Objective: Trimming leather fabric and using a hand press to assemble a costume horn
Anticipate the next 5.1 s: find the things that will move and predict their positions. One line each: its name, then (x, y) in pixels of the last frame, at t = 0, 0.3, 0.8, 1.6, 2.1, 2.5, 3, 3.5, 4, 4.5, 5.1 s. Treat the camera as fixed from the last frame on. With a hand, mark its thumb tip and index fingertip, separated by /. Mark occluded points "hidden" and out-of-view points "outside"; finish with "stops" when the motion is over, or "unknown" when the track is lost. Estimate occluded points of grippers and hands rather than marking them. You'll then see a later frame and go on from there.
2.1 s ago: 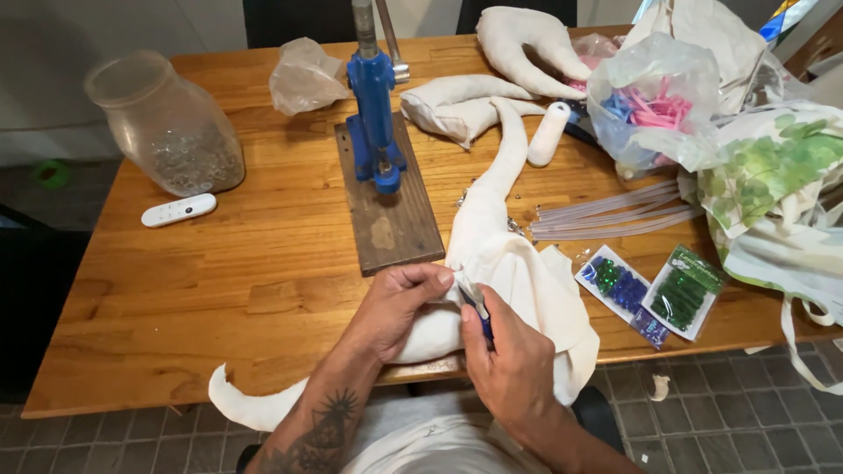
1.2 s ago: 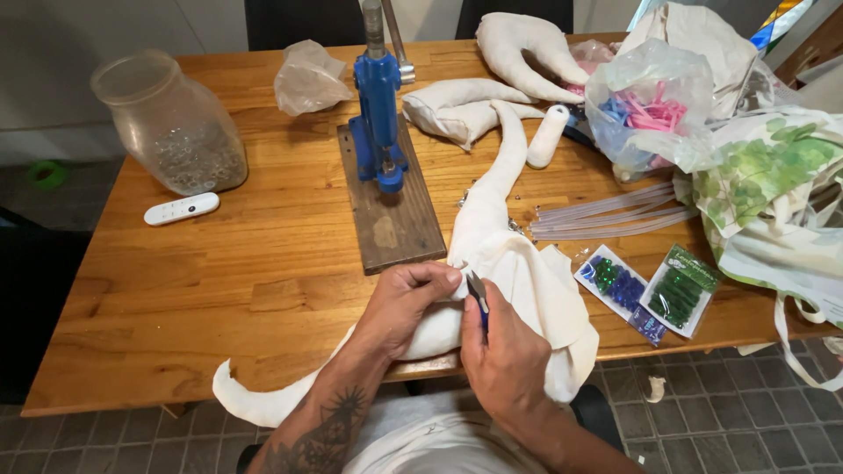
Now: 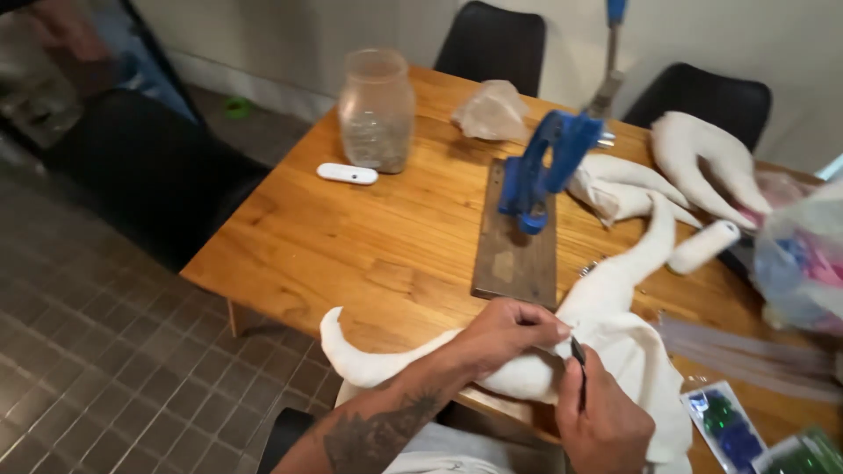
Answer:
white fabric hood with stuffed horns: (590, 340) (583, 333) (576, 338) (574, 348) (573, 359) stops
blue-handled thread snips: (578, 355) (590, 357) (598, 338) (596, 318) (584, 322) (583, 320) (581, 319) (592, 323) (582, 323) stops
left hand: (567, 334)/(567, 335) (564, 321)/(562, 323) (560, 321)/(560, 322) (552, 315)/(553, 316) (553, 316)/(553, 318) stops
right hand: (577, 362)/(585, 342) (588, 359)/(593, 339) (601, 356)/(606, 314) (607, 329)/(603, 305) (594, 327)/(588, 308) (592, 323)/(587, 307) (592, 323)/(583, 308) (597, 330)/(594, 308) (589, 332)/(584, 310) (585, 335)/(581, 316) (589, 338)/(588, 313)

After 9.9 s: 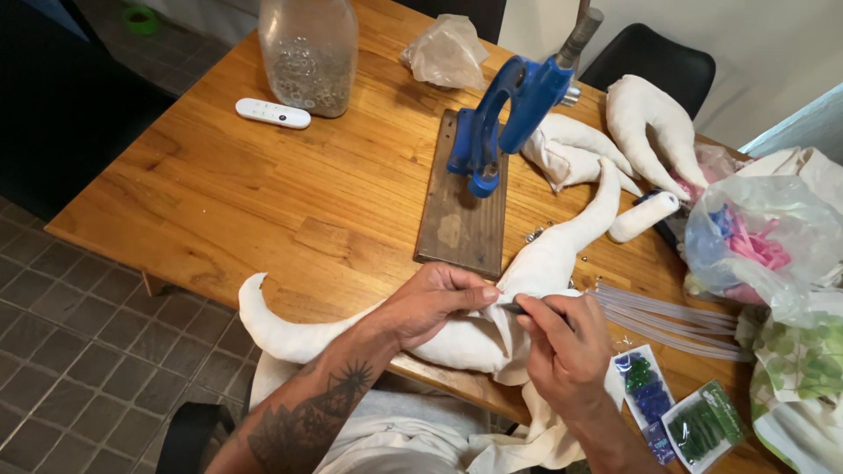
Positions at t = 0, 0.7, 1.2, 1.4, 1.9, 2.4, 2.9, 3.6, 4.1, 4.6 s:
white fabric hood with stuffed horns: (510, 332) (505, 334) (517, 352) (521, 351) (521, 354) (523, 350) (522, 352) stops
blue-handled thread snips: (515, 307) (542, 317) (541, 327) (537, 321) (534, 324) (540, 311) (535, 321) (531, 318) (536, 317) (540, 327)
left hand: (494, 295)/(498, 300) (493, 299)/(500, 302) (500, 311)/(503, 315) (503, 317)/(504, 320) (505, 324)/(506, 325) (502, 325)/(504, 326) (501, 316)/(504, 318) (501, 321)/(505, 321) (501, 317)/(507, 318) (502, 307)/(503, 315)
right hand: (525, 315)/(522, 296) (530, 330)/(539, 301) (539, 332)/(537, 308) (539, 327)/(542, 309) (533, 327)/(542, 312) (537, 315)/(550, 300) (533, 322)/(540, 308) (529, 324)/(539, 313) (529, 323)/(530, 317) (534, 336)/(543, 316)

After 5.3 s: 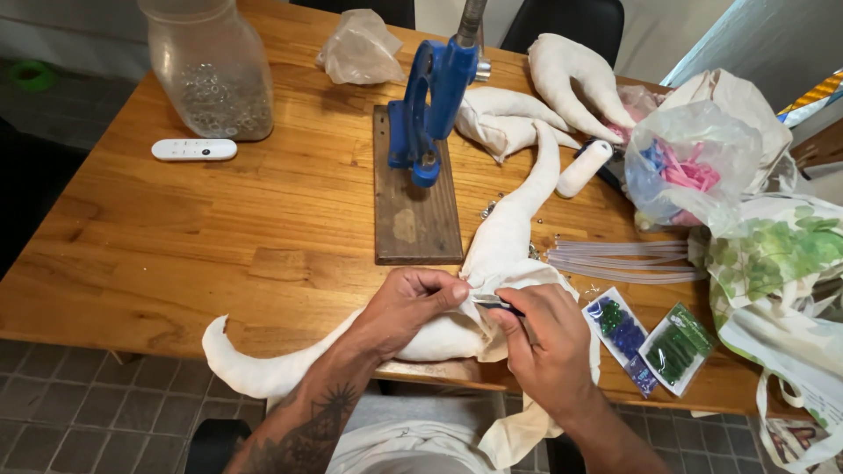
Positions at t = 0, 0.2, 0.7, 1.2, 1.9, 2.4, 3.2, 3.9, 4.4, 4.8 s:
white fabric hood with stuffed horns: (482, 324) (482, 324) (473, 325) (466, 324) (473, 324) (501, 310) (499, 298) (494, 294) (473, 304) (470, 313)
blue-handled thread snips: (497, 304) (497, 305) (488, 302) (482, 298) (492, 301) (576, 214) (591, 218) stops
small metal eyelet: hidden hidden hidden hidden hidden hidden hidden (447, 169) (467, 269) (469, 278)
right hand: (497, 311)/(501, 292) (495, 314)/(501, 296) (483, 312)/(491, 296) (481, 306)/(488, 294) (491, 311)/(494, 294) (580, 213)/(582, 216) (494, 165)/(495, 165) (444, 173)/(443, 171) (481, 278)/(477, 263) (472, 293)/(469, 288)

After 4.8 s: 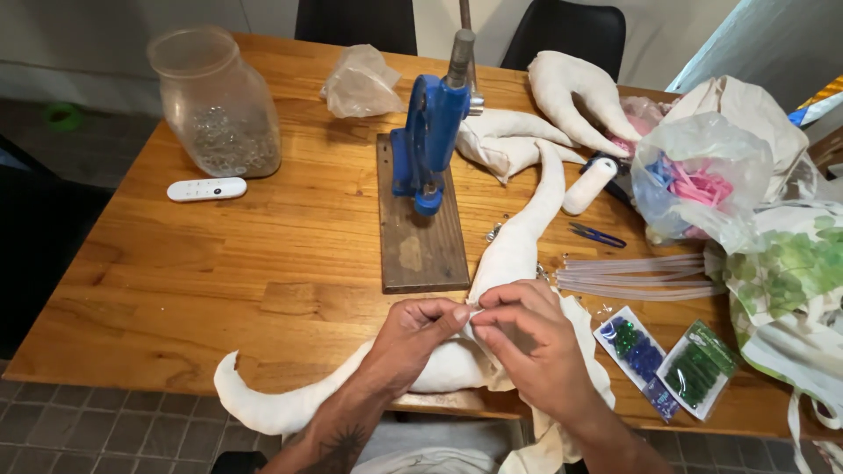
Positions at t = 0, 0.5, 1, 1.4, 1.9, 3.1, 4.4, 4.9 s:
white fabric hood with stuffed horns: (477, 345) (488, 352) (494, 354) (502, 370) (505, 366) (505, 356) (464, 282) (456, 269)
small metal eyelet: (473, 311) (481, 315) (502, 333) hidden hidden hidden hidden hidden
left hand: (466, 315)/(476, 320) (476, 322)/(479, 314) (493, 339)/(491, 333) (504, 353)/(502, 344) (504, 348)/(496, 343) (468, 377)/(472, 382) (424, 197)/(422, 194) (424, 178)/(420, 170)
right hand: (476, 326)/(473, 321) (486, 321)/(488, 321) (510, 342)/(513, 337) (517, 360)/(514, 351) (513, 355)/(512, 349) (473, 412)/(470, 402) (462, 198)/(454, 193) (444, 172)/(444, 174)

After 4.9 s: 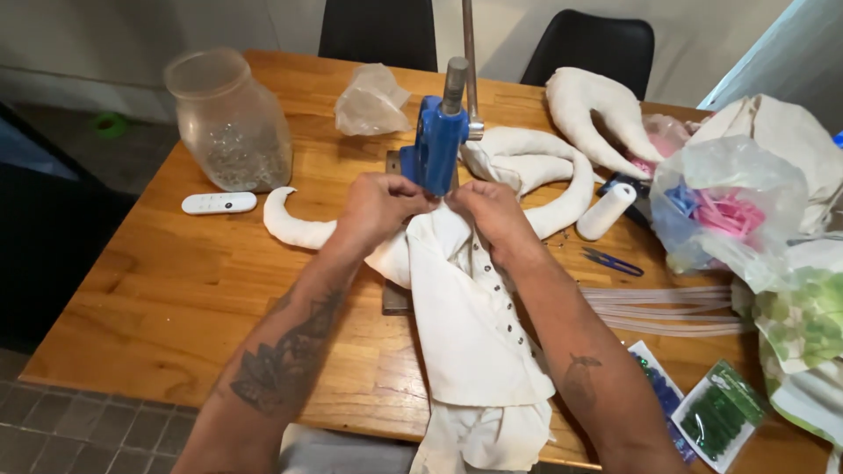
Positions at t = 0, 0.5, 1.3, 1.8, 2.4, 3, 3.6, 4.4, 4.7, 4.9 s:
white fabric hood with stuffed horns: (458, 296) (459, 298) (462, 294) (461, 296) (462, 304) (459, 298) (463, 299) (459, 317) (445, 346) (439, 356)
hand press lever with blue grip: (469, 33) (469, 33) (469, 33) (499, 21) (469, 86) (465, 110) (464, 148) (462, 20) stops
small metal eyelet: hidden hidden hidden hidden hidden hidden hidden (426, 228) (435, 264) (436, 274)
left hand: (428, 203)/(425, 193) (434, 206)/(429, 197) (431, 215)/(434, 199) (433, 214)/(430, 203) (438, 224)/(419, 224) (423, 210)/(424, 216) (430, 213)/(427, 221) (414, 239)/(421, 235) (419, 292)/(436, 289) (429, 335)/(437, 300)
right hand: (450, 196)/(450, 198) (445, 202)/(447, 204) (470, 84)/(471, 87) outside outside (569, 28)/(546, 45) (562, 185)/(542, 172) (487, 141)/(498, 96) (448, 296)/(464, 234) (445, 349)/(455, 298)

